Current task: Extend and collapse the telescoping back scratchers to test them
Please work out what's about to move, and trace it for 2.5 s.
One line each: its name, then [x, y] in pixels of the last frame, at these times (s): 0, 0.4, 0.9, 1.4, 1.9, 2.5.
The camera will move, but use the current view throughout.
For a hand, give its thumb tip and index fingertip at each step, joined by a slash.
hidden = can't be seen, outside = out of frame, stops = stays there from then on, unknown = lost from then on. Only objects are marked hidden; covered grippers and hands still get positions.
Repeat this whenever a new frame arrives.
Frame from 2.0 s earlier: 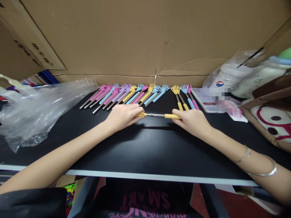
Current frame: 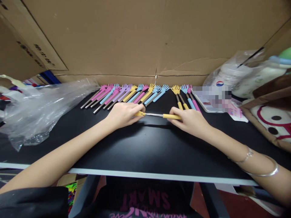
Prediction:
left hand: [143, 114]/[140, 111] [143, 115]/[141, 113] [143, 118]/[142, 115] [140, 118]/[140, 114] [135, 121]/[136, 115] [132, 122]/[134, 115]
right hand: [169, 119]/[172, 118] [171, 118]/[170, 115] [170, 116]/[168, 115] [171, 117]/[168, 115] [176, 118]/[173, 116] [176, 119]/[174, 116]

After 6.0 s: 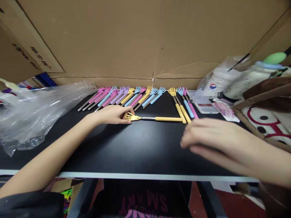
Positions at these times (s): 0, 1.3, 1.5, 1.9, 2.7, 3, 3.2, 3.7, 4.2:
right hand: [189, 136]/[183, 137] [174, 122]/[172, 117] [174, 122]/[172, 117] [174, 122]/[172, 117] [174, 121]/[172, 117] [174, 120]/[172, 117] [174, 120]/[172, 117] [174, 119]/[172, 117] [174, 116]/[173, 116]

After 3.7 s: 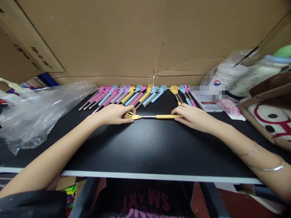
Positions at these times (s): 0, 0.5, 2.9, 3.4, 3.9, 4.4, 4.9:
yellow telescoping back scratcher: [155, 117] [156, 112] [162, 116] [159, 114] [162, 112] [165, 108] [161, 108]
left hand: [133, 121]/[133, 115] [133, 116]/[135, 110] [125, 121]/[126, 120] [131, 118]/[128, 125] [127, 117]/[124, 124] [118, 112]/[117, 118] [117, 109]/[117, 116]
right hand: [175, 118]/[173, 116] [176, 115]/[175, 115] [190, 119]/[191, 120] [185, 118]/[189, 122] [197, 117]/[196, 123] [212, 114]/[208, 119] [200, 113]/[201, 118]

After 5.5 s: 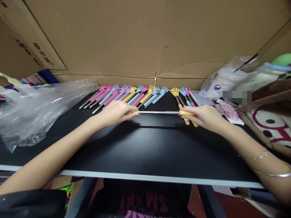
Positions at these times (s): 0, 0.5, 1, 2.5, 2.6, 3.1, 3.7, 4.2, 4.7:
yellow telescoping back scratcher: [162, 113] [164, 121] [164, 107] [162, 106] [162, 105] [162, 108] [165, 111] [167, 107] [165, 109]
left hand: [140, 114]/[135, 117] [152, 124]/[147, 123] [132, 108]/[129, 108] [134, 109]/[129, 109] [132, 107]/[127, 107] [135, 110]/[126, 111] [136, 112]/[129, 113] [133, 106]/[126, 107] [129, 107]/[120, 109]
right hand: [181, 116]/[182, 117] [171, 123]/[174, 121] [192, 112]/[191, 114] [187, 113]/[188, 114] [190, 111]/[191, 113] [185, 114]/[188, 115] [188, 117]/[188, 119] [197, 114]/[194, 116] [199, 115]/[196, 118]

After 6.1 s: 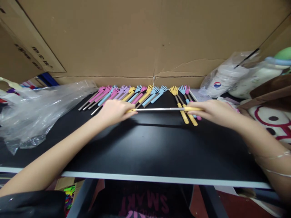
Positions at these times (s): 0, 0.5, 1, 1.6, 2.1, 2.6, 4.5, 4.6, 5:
yellow telescoping back scratcher: [163, 109] [168, 105] [160, 105] [159, 116] [161, 124] [158, 106] [167, 103] [166, 109] [161, 111]
left hand: [137, 111]/[128, 113] [128, 106]/[116, 108] [121, 106]/[113, 108] [140, 116]/[129, 118] [150, 126]/[139, 125] [127, 107]/[117, 110] [124, 106]/[112, 109] [130, 110]/[117, 113] [134, 112]/[121, 115]
right hand: [186, 114]/[187, 115] [207, 114]/[196, 113] [196, 110]/[197, 111] [175, 118]/[176, 117] [170, 123]/[172, 122] [185, 111]/[191, 112] unknown

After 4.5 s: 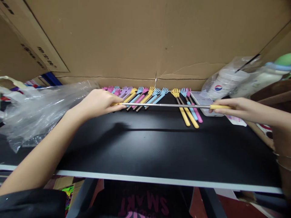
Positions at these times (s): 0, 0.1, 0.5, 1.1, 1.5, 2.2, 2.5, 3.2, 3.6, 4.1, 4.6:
yellow telescoping back scratcher: [169, 105] [167, 111] [163, 113] [163, 124] [167, 110] [171, 109] [171, 112] [164, 124] [166, 118] [170, 115] [166, 110]
left hand: [127, 107]/[114, 109] [132, 111]/[119, 113] [136, 113]/[123, 115] [151, 127]/[141, 130] [134, 115]/[121, 117] [128, 110]/[115, 111] [135, 115]/[125, 118] [152, 126]/[143, 129] [145, 123]/[134, 125] [130, 119]/[118, 121] [111, 113]/[109, 118]

